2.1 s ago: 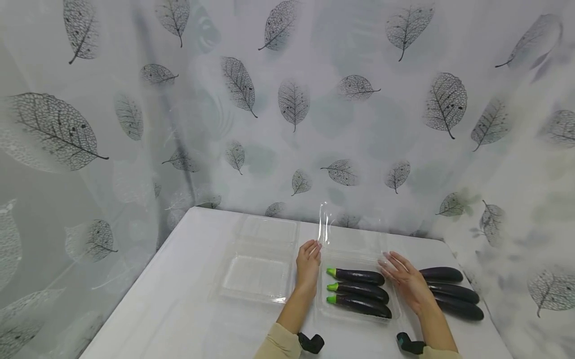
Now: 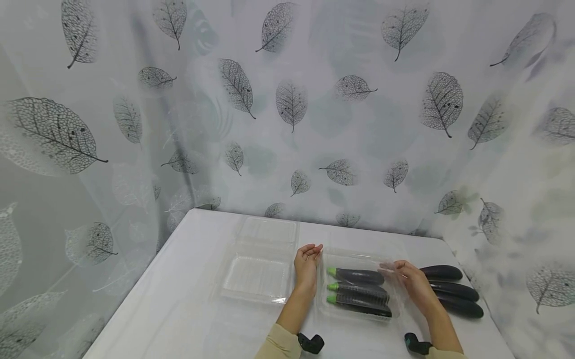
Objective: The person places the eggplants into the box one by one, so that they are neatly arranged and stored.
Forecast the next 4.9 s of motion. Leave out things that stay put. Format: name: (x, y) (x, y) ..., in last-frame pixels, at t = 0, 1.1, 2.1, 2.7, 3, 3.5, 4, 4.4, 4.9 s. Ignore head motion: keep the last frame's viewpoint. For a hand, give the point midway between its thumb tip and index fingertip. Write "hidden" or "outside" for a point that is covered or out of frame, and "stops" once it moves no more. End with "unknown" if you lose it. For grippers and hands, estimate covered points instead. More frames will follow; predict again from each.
left hand: (319, 249) (317, 255) (317, 274) (318, 285) (321, 291) (324, 303) (325, 308) (324, 308) (326, 303)
right hand: (396, 269) (397, 274) (405, 294) (410, 304) (409, 310) (408, 322) (407, 321) (408, 321) (405, 313)

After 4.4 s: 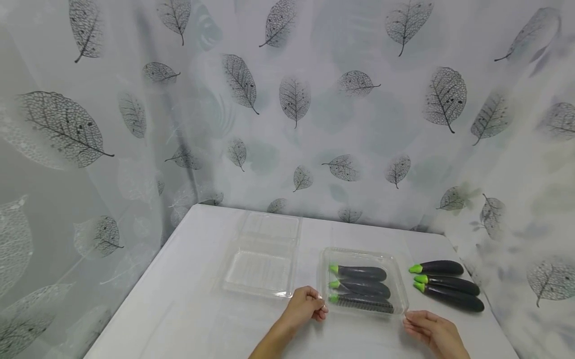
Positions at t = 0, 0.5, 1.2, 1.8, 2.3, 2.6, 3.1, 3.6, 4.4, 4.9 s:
clear plastic clamshell box: (364, 283) (363, 280) (364, 271) (365, 264) (366, 260) (367, 255) (369, 251) stops
left hand: (327, 301) (328, 297) (330, 288) (331, 282) (333, 278) (335, 273) (338, 271) (338, 279) (276, 257) (233, 250)
right hand: (409, 315) (407, 306) (411, 297) (407, 295) (400, 293) (398, 288) (397, 283) (397, 290) (427, 293) (442, 298)

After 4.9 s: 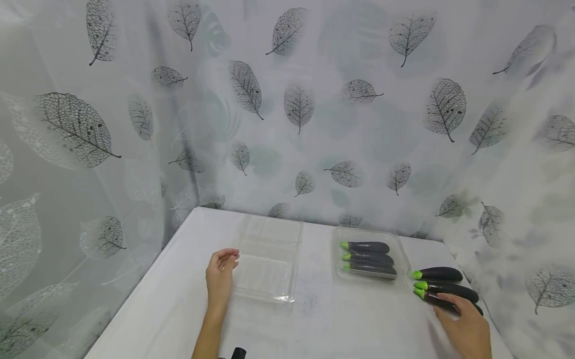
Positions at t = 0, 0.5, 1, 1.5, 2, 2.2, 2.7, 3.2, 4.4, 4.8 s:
clear plastic clamshell box: (264, 261) (264, 261) (264, 261) (264, 261) (264, 261) (264, 261) (265, 262) (271, 262) (282, 267) (284, 268)
dark eggplant with green stem: (447, 305) (447, 304) (447, 304) (449, 307) (450, 308) (451, 305) (449, 297) (440, 289) (381, 268) (366, 265)
left hand: (235, 253) (217, 255) (222, 259) (224, 258) (225, 259) (225, 260) (227, 259) (230, 259) (241, 263) (244, 264)
right hand: (442, 304) (445, 306) (450, 308) (454, 311) (453, 313) (452, 309) (448, 300) (438, 289) (380, 268) (366, 265)

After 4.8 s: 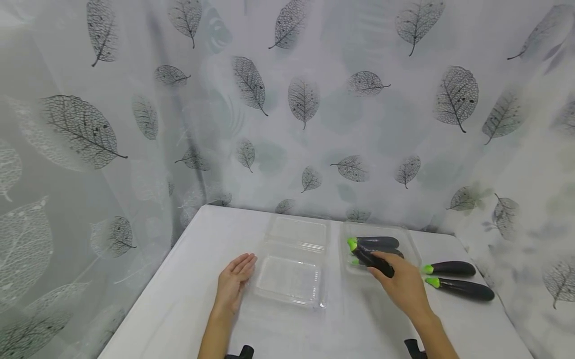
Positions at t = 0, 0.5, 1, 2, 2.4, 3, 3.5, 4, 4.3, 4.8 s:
dark eggplant with green stem: (376, 261) (359, 258) (335, 257) (300, 263) stops
right hand: (375, 261) (358, 258) (335, 259) (300, 263) (299, 264) (302, 265) (305, 265) (312, 265) (318, 264) (328, 264)

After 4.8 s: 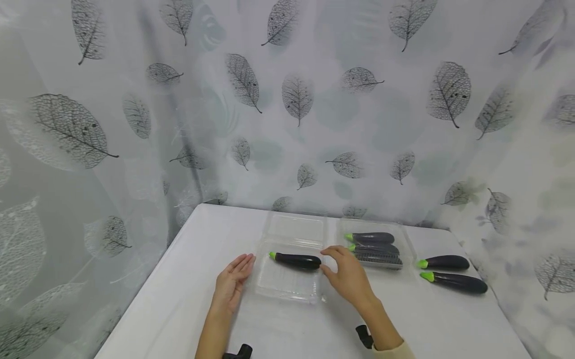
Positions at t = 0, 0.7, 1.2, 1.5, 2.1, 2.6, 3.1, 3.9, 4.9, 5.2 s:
right hand: (324, 261) (344, 263) (359, 265) (370, 267) (393, 271) (408, 277) (421, 281) (447, 286) (453, 285) (454, 283)

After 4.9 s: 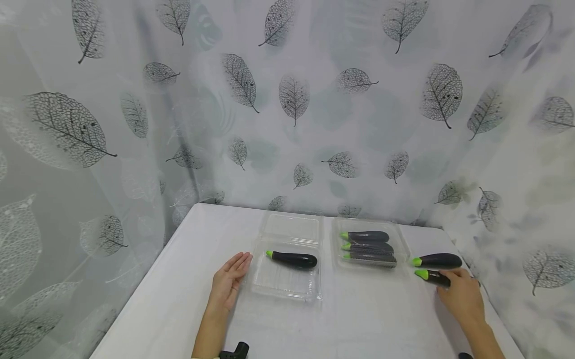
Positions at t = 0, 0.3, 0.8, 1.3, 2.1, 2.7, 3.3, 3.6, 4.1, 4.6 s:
dark eggplant with green stem: (447, 279) (447, 279) (447, 281) (447, 281) (447, 272) (439, 268) (429, 265) (418, 265) (400, 265) (389, 263)
right hand: (445, 282) (446, 279) (446, 282) (447, 281) (447, 270) (437, 266) (424, 262) (413, 262) (396, 262) (385, 259)

